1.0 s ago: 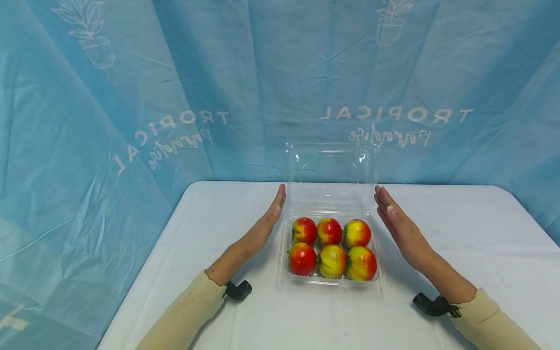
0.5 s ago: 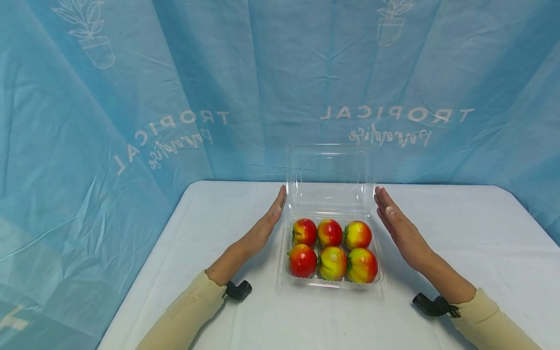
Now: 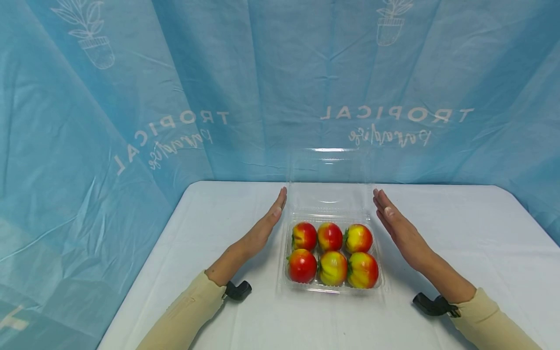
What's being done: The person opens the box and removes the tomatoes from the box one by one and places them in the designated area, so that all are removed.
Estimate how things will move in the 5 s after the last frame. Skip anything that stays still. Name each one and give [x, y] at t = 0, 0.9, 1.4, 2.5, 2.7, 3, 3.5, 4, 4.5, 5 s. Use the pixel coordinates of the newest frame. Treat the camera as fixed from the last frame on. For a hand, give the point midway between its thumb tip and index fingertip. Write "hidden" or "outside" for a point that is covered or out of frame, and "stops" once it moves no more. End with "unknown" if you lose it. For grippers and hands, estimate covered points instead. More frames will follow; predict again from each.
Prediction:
clear plastic clamshell box: [332, 224] [331, 228] [331, 232] [332, 240] stops

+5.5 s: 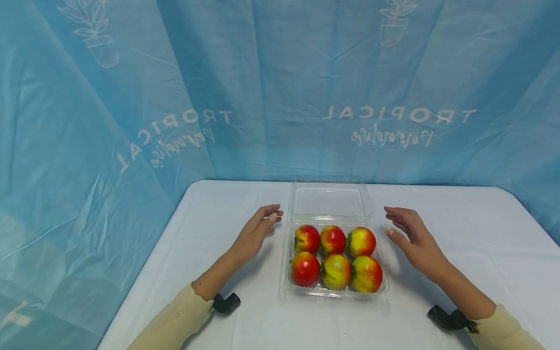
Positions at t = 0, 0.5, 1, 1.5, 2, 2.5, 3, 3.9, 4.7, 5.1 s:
left hand: [273, 211] [277, 219] [281, 228] [284, 234] stops
right hand: [377, 221] [370, 232] [365, 251] [361, 262] [357, 269] [355, 271] [353, 272] [353, 275] [356, 277] [360, 274]

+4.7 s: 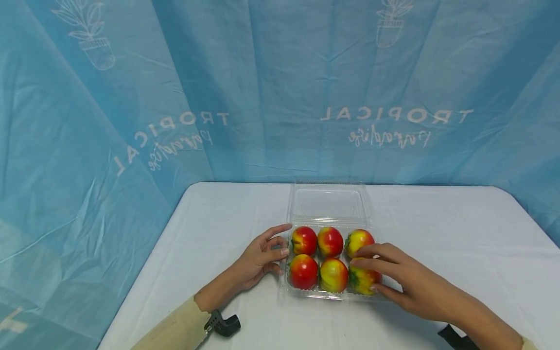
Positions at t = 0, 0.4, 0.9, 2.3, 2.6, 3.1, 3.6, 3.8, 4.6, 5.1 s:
yellow-red tomato: [365, 276] [367, 273] [374, 261] [393, 236] [396, 233] [402, 228] stops
right hand: [356, 278] [360, 276] [369, 259] [392, 232] [395, 229] [401, 225] stops

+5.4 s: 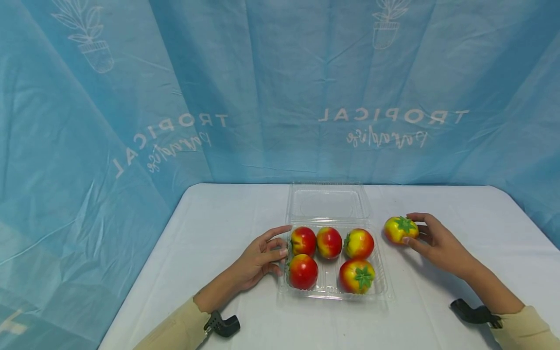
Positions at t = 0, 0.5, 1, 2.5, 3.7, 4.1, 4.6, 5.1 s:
right hand: [398, 229] [397, 225] [387, 230] [357, 267] [338, 276] stops

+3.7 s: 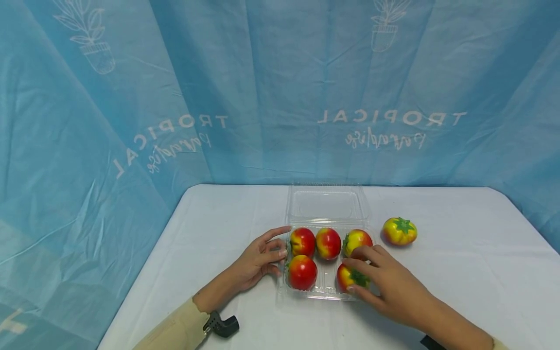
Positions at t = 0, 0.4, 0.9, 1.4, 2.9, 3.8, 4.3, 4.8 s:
yellow-red tomato: [353, 277] [351, 277] [352, 278] [353, 277] [380, 262] [414, 237] [430, 229] [439, 225]
right hand: [337, 277] [331, 275] [332, 276] [333, 275] [361, 258] [396, 230] [413, 220] [427, 216]

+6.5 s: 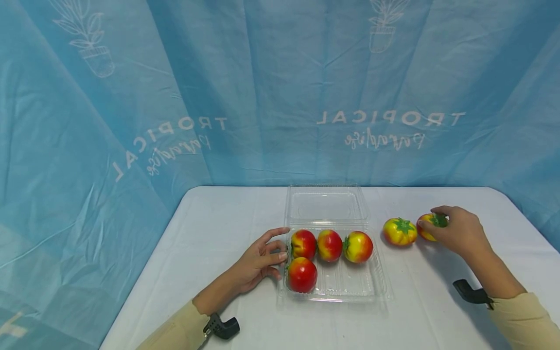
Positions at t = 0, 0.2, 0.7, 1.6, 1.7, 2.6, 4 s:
right hand: [421, 219] [422, 217] [416, 210] [383, 221] [379, 222] [352, 242] [348, 253]

